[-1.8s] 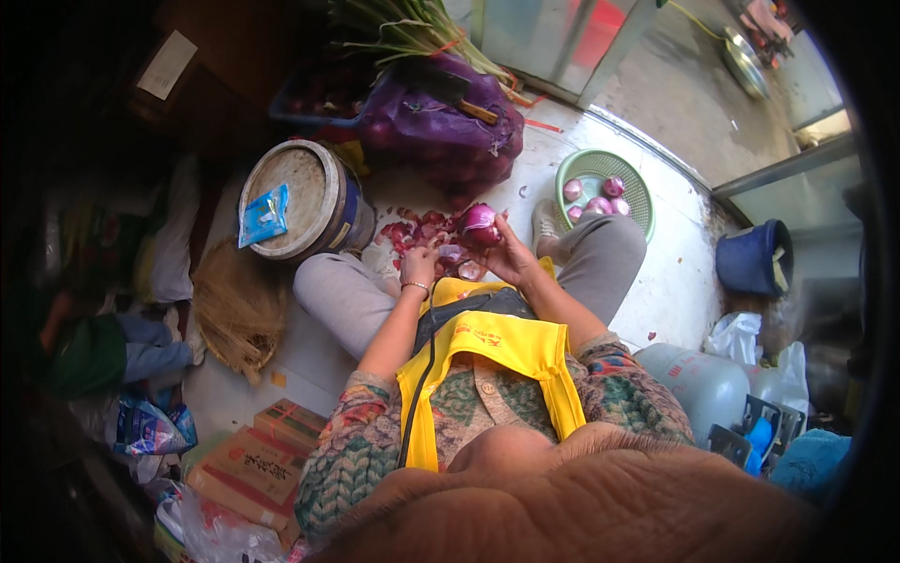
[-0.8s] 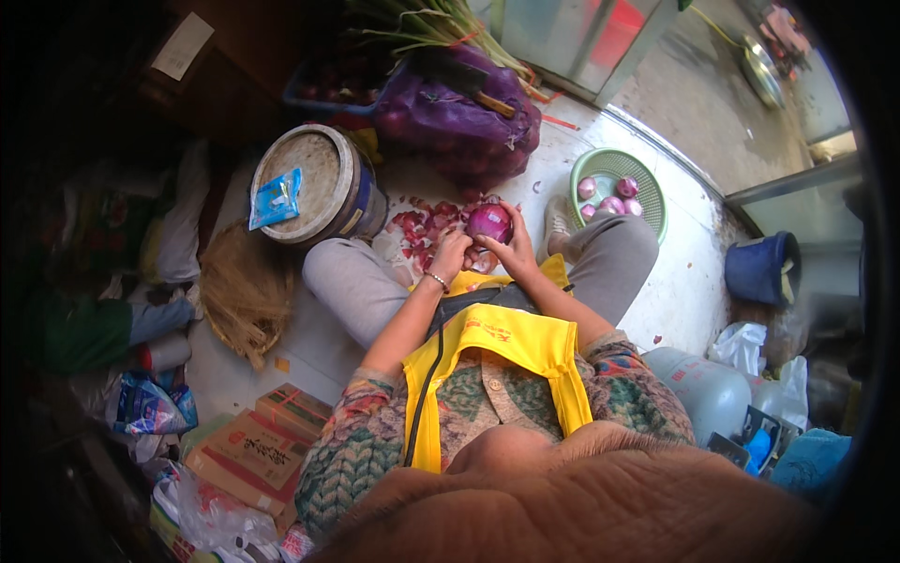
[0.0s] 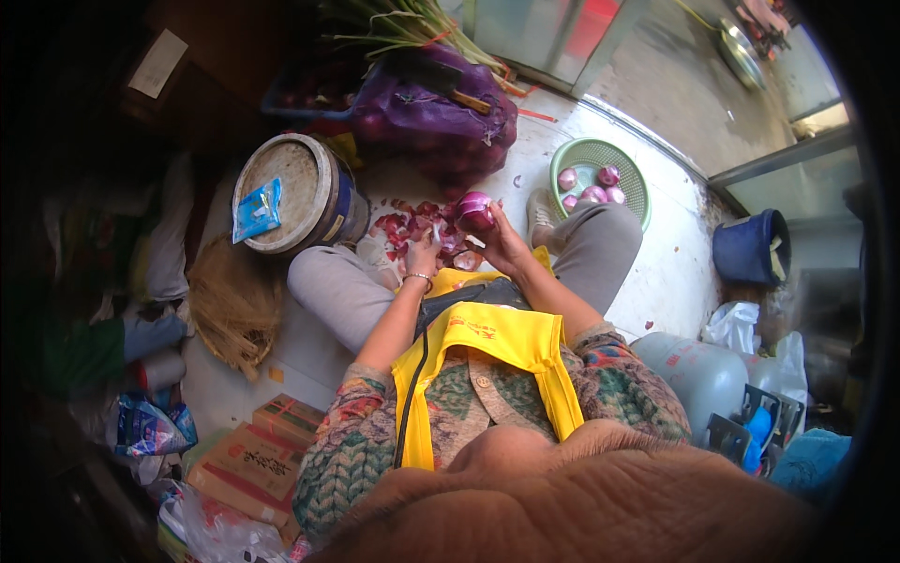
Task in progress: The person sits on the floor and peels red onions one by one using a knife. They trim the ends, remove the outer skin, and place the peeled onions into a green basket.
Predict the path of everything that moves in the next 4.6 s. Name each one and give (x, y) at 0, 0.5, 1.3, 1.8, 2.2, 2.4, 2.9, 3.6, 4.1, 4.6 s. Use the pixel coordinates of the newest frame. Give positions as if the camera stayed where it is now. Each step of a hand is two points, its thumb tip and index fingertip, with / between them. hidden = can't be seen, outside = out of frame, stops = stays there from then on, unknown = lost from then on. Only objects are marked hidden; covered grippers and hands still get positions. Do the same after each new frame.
large red onion: (475, 213) (470, 215) (472, 213) (482, 219) (475, 219) (473, 220) (475, 223) (475, 225) (476, 228) (469, 235)
left hand: (440, 241)/(441, 242) (454, 228)/(462, 235) (452, 239)/(460, 240) (441, 219)/(438, 209) (447, 225)/(444, 217) (446, 225)/(441, 217) (425, 228)/(420, 215) (452, 229)/(451, 221) (453, 228)/(451, 220) (445, 228)/(443, 225)
right hand: (493, 204)/(471, 206) (470, 224)/(479, 201) (475, 221)/(478, 203) (500, 204)/(468, 208) (494, 210)/(466, 207) (475, 230)/(469, 204) (475, 230)/(470, 209) (495, 208)/(463, 219) (495, 212)/(464, 223) (478, 231)/(460, 222)

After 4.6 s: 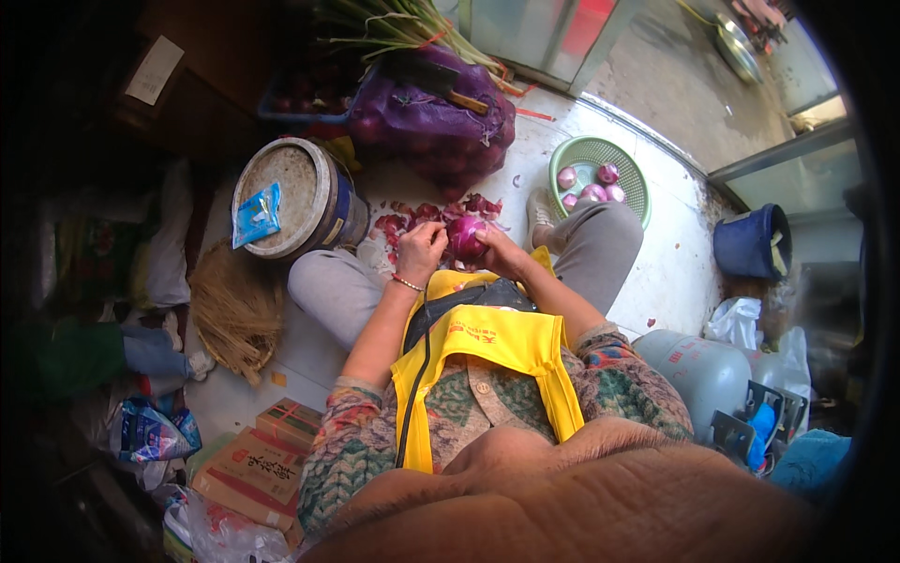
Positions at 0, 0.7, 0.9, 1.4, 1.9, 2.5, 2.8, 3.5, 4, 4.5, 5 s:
left hand: (442, 230)/(440, 227) (456, 231)/(450, 219) (454, 233)/(449, 222) (447, 234)/(444, 231) (454, 235)/(451, 229) (447, 233)/(446, 235) (451, 238)/(450, 232) (455, 248)/(451, 247) (453, 247)/(450, 245) (436, 237)/(437, 237) (430, 234)/(432, 232)
right hand: (476, 232)/(458, 223) (497, 217)/(466, 218) (491, 221)/(466, 220) (479, 229)/(465, 220) (477, 229)/(466, 218) (474, 235)/(464, 221) (472, 236)/(465, 223) (469, 247)/(471, 236) (467, 245)/(468, 235) (476, 238)/(468, 217) (476, 224)/(459, 218)

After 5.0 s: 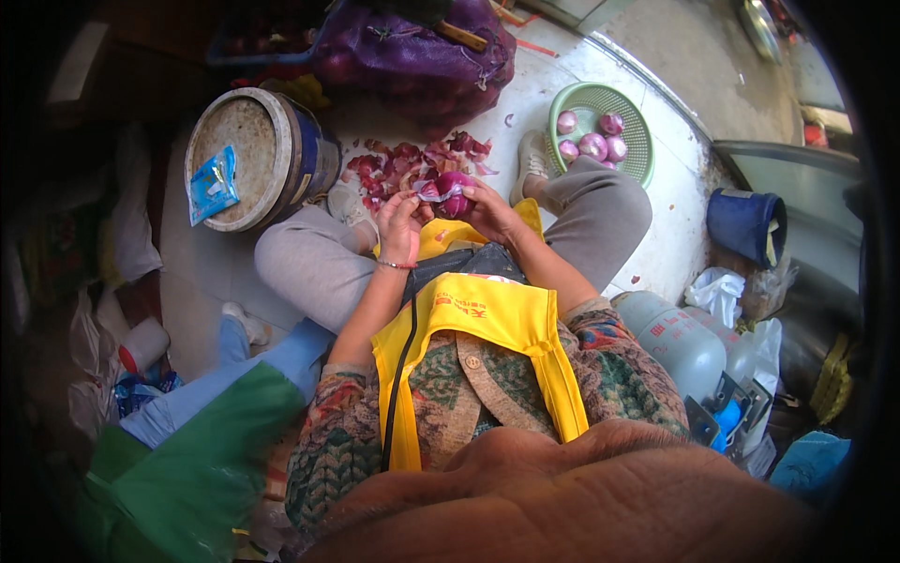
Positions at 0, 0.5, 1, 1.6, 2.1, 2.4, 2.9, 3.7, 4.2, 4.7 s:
large red onion: (453, 193) (458, 187) (465, 180) (467, 185) (467, 181) (467, 192) (464, 191) (467, 189) (472, 190) (477, 180)
left hand: (413, 195)/(415, 191) (396, 189)/(402, 180) (415, 184)/(411, 168) (421, 188)/(428, 184) (430, 192)/(430, 180) (460, 198)/(445, 182) (445, 197)/(435, 189) (445, 197)/(436, 197) (439, 200)/(438, 207) (396, 191)/(397, 193)
right hand: (467, 187)/(447, 173) (484, 177)/(447, 171) (491, 161)/(445, 165) (495, 165)/(446, 174) (490, 171)/(457, 166) (479, 181)/(456, 174) (459, 190)/(457, 169) (451, 199)/(480, 166) (461, 189)/(477, 168) (507, 168)/(465, 163)

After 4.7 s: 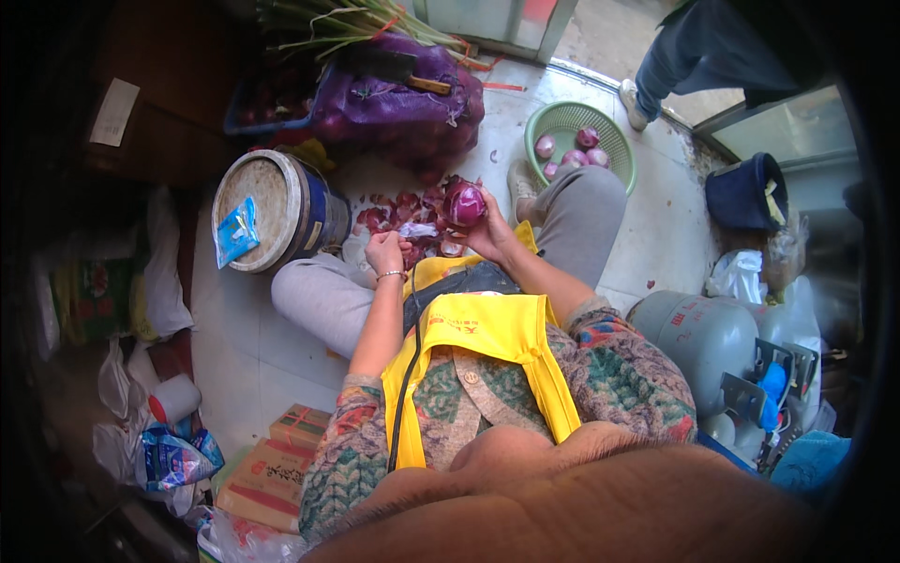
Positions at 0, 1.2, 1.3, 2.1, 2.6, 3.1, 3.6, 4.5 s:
large red onion: (465, 204) (458, 218) stops
left hand: (401, 229)/(402, 232) (439, 218)/(435, 208) (439, 219)/(435, 210) (430, 224)/(428, 224) (414, 220)/(416, 222) (426, 221)/(421, 225) (413, 220)/(408, 222) (420, 226)/(417, 219)
right hand: (489, 187)/(454, 193) (462, 205)/(451, 197) (461, 207)/(451, 198) (451, 226)/(456, 202) (458, 219)/(459, 199) (460, 214)/(456, 198) (470, 208)/(453, 197) (460, 215)/(449, 201)

